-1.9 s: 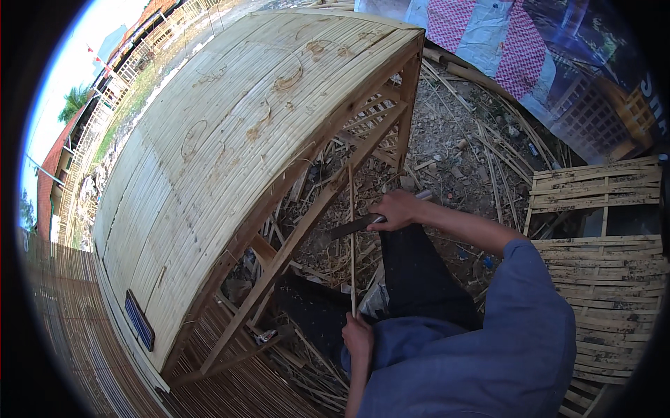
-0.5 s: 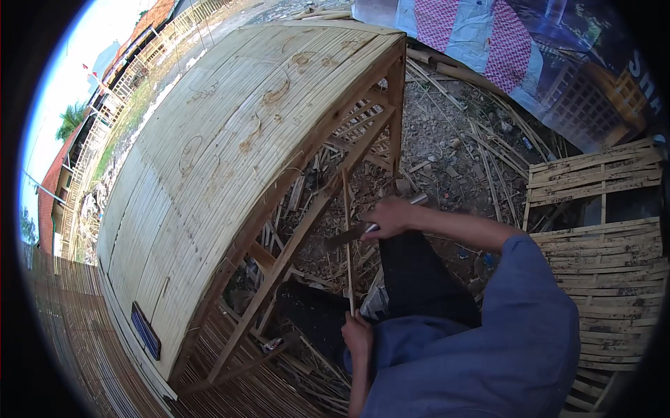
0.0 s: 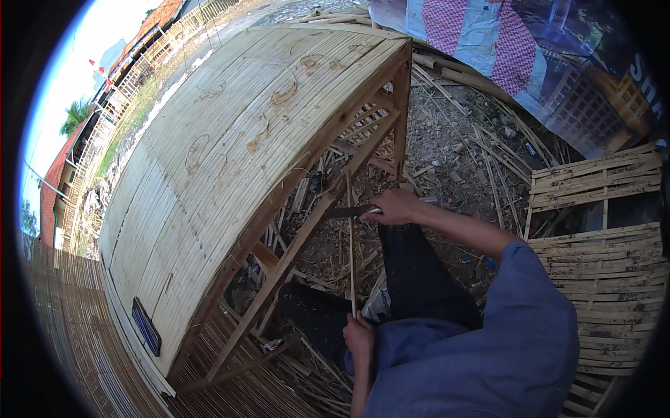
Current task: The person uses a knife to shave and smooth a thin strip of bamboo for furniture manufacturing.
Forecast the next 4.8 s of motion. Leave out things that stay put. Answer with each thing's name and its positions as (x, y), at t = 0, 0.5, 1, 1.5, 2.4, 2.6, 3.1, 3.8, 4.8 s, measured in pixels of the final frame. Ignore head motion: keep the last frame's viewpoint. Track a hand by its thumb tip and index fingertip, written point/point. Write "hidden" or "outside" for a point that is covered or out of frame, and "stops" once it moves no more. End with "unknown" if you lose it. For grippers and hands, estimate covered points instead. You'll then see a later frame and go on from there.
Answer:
knife with metal handle: (372, 210) (364, 211) (367, 240) (373, 251) (363, 194) (373, 265) (372, 237) (372, 256) (362, 245)
thin bamboo strip: (352, 247) (352, 244) (344, 242) (346, 230) (348, 230) (347, 230) (348, 232) (342, 220) (337, 218)
left hand: (359, 309)/(356, 313) (358, 307)/(355, 313) (356, 300)/(353, 305) (355, 292)/(353, 297) (357, 291)/(352, 294) (356, 293)/(351, 296) (357, 295)/(350, 296) (351, 280)/(347, 283) (350, 278)/(344, 281)
right hand: (364, 215)/(379, 207) (354, 227)/(368, 217) (365, 247)/(379, 236) (365, 257)/(379, 244) (354, 203)/(370, 201) (365, 268)/(375, 247) (362, 246)/(378, 230) (366, 263)/(378, 244) (356, 256)/(366, 240)

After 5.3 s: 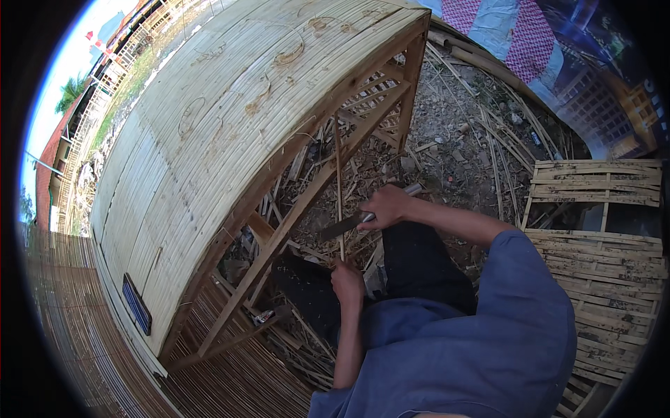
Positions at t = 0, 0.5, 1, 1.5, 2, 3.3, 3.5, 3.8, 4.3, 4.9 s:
knife with metal handle: (367, 216) (368, 213) (361, 214) (365, 202) (367, 210) (352, 152) (357, 195) (353, 167) (358, 165) (359, 182)
thin bamboo strip: (339, 191) (340, 190) (342, 199) (341, 199) (340, 195) (337, 201) (338, 205) (337, 204) (337, 197) (338, 203)
left hand: (347, 255)/(343, 262) (349, 257)/(343, 260) (349, 267)/(345, 270) stops
right hand: (360, 220)/(373, 206) (361, 224)/(374, 209) (354, 213)/(366, 198) (359, 209)/(370, 192) (361, 216)/(373, 205) (344, 159)/(362, 158) (349, 202)/(364, 185) (346, 164)/(357, 162) (352, 175)/(369, 173) (351, 179)/(365, 171)

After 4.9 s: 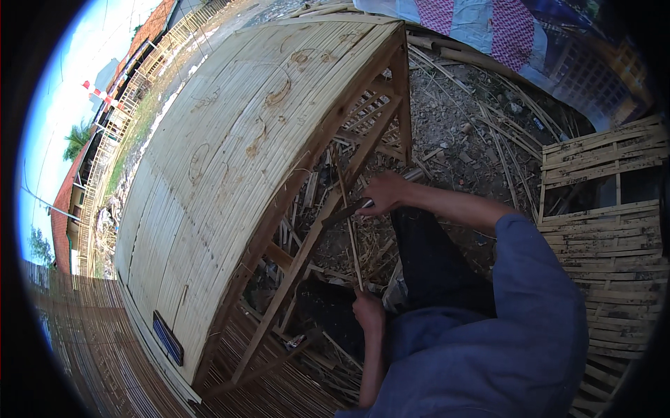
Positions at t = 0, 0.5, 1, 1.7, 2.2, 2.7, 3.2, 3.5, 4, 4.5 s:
knife with metal handle: (365, 203) (363, 195) (367, 221) (377, 241) (358, 189) (366, 204) (367, 200) (368, 199) (377, 233) (355, 175)
right hand: (356, 201)/(370, 191) (351, 190)/(369, 183) (357, 226)/(378, 219) (366, 240)/(382, 229) (350, 202)/(373, 198) (360, 206)/(378, 195) (359, 201)/(378, 196) (360, 202)/(379, 192) (370, 236)/(388, 235) (349, 185)/(369, 186)

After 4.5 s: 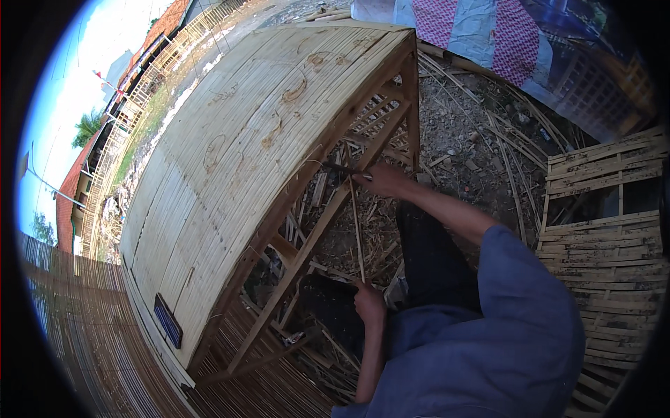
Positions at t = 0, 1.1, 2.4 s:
knife with metal handle: (363, 175) (386, 251) (387, 271)
right hand: (357, 183)/(377, 185) (374, 255)/(390, 243) (381, 282)/(391, 258)

